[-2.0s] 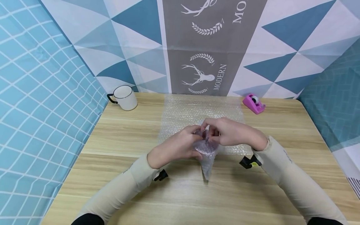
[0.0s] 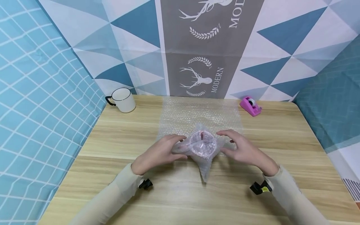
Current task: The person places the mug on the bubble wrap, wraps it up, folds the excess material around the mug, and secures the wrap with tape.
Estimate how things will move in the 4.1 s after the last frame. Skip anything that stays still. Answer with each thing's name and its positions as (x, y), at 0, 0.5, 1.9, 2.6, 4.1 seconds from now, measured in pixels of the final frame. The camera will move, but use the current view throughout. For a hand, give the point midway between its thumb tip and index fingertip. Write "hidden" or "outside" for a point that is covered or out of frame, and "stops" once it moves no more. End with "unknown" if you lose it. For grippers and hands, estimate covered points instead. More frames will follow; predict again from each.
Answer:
bubble-wrapped pinkish cup: (203, 148) (202, 148) (169, 124) (148, 110) (152, 99)
clear bubble wrap sheet: (201, 119) (201, 119) (201, 119) (201, 119) (201, 133)
left hand: (184, 148) (180, 148) (149, 120) (130, 106) (147, 103)
right hand: (217, 142) (216, 149) (177, 130) (155, 112) (193, 143)

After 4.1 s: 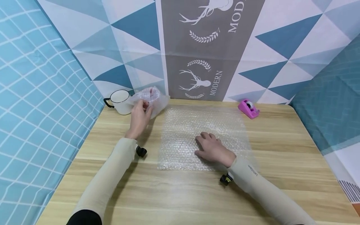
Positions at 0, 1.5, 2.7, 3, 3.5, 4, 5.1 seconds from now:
clear bubble wrap sheet: (202, 136) (203, 136) (196, 148) (198, 148) (197, 148) (196, 149) (200, 151)
left hand: (146, 105) (178, 126) (170, 140) (170, 142) (170, 137) (167, 138) (106, 98)
right hand: (192, 145) (219, 122) (214, 135) stops

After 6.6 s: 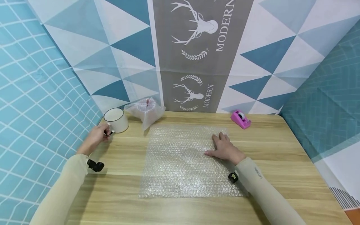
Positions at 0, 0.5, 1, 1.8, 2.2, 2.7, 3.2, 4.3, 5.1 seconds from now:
white mug with black rim and handle: (116, 120) (122, 133) (155, 140) (192, 146) (194, 147) stops
clear bubble wrap sheet: (191, 159) (191, 159) (191, 159) (191, 159) (191, 159) (191, 159) (192, 164) (199, 168) (203, 168)
left hand: (103, 130) (100, 141) (133, 145) (171, 148) (177, 149) (156, 138) (151, 137) (191, 143) (194, 150)

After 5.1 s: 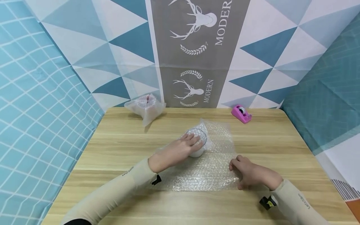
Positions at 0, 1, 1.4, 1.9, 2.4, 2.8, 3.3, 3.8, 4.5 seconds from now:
clear bubble wrap sheet: (202, 162) (197, 161) (189, 163) (187, 162) (188, 162) (187, 164) (190, 160) (190, 158) (188, 160)
left hand: (194, 146) (190, 151) (191, 151) (191, 146) (187, 144) (192, 153) stops
right hand: (234, 181) (226, 147) (204, 136) (197, 141) (198, 147) (198, 149) (209, 124) (210, 120) (194, 133)

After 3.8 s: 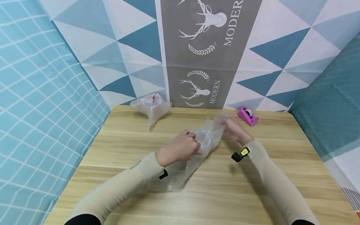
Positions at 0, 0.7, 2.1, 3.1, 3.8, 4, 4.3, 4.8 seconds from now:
clear bubble wrap sheet: (196, 159) (194, 161) (192, 162) (186, 158) (187, 157) (188, 157) (194, 154) (199, 149)
left hand: (195, 153) (196, 153) (197, 148) (163, 153) (161, 178) (167, 178) (184, 168) (199, 133)
right hand: (216, 121) (200, 134) (196, 151) stops

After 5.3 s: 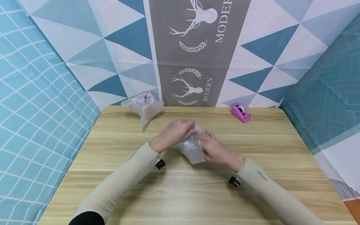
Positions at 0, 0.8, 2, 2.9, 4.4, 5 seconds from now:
left hand: (192, 131) (194, 140) (190, 151) stops
right hand: (195, 147) (190, 148) (196, 148) (196, 147) (244, 119) (246, 117)

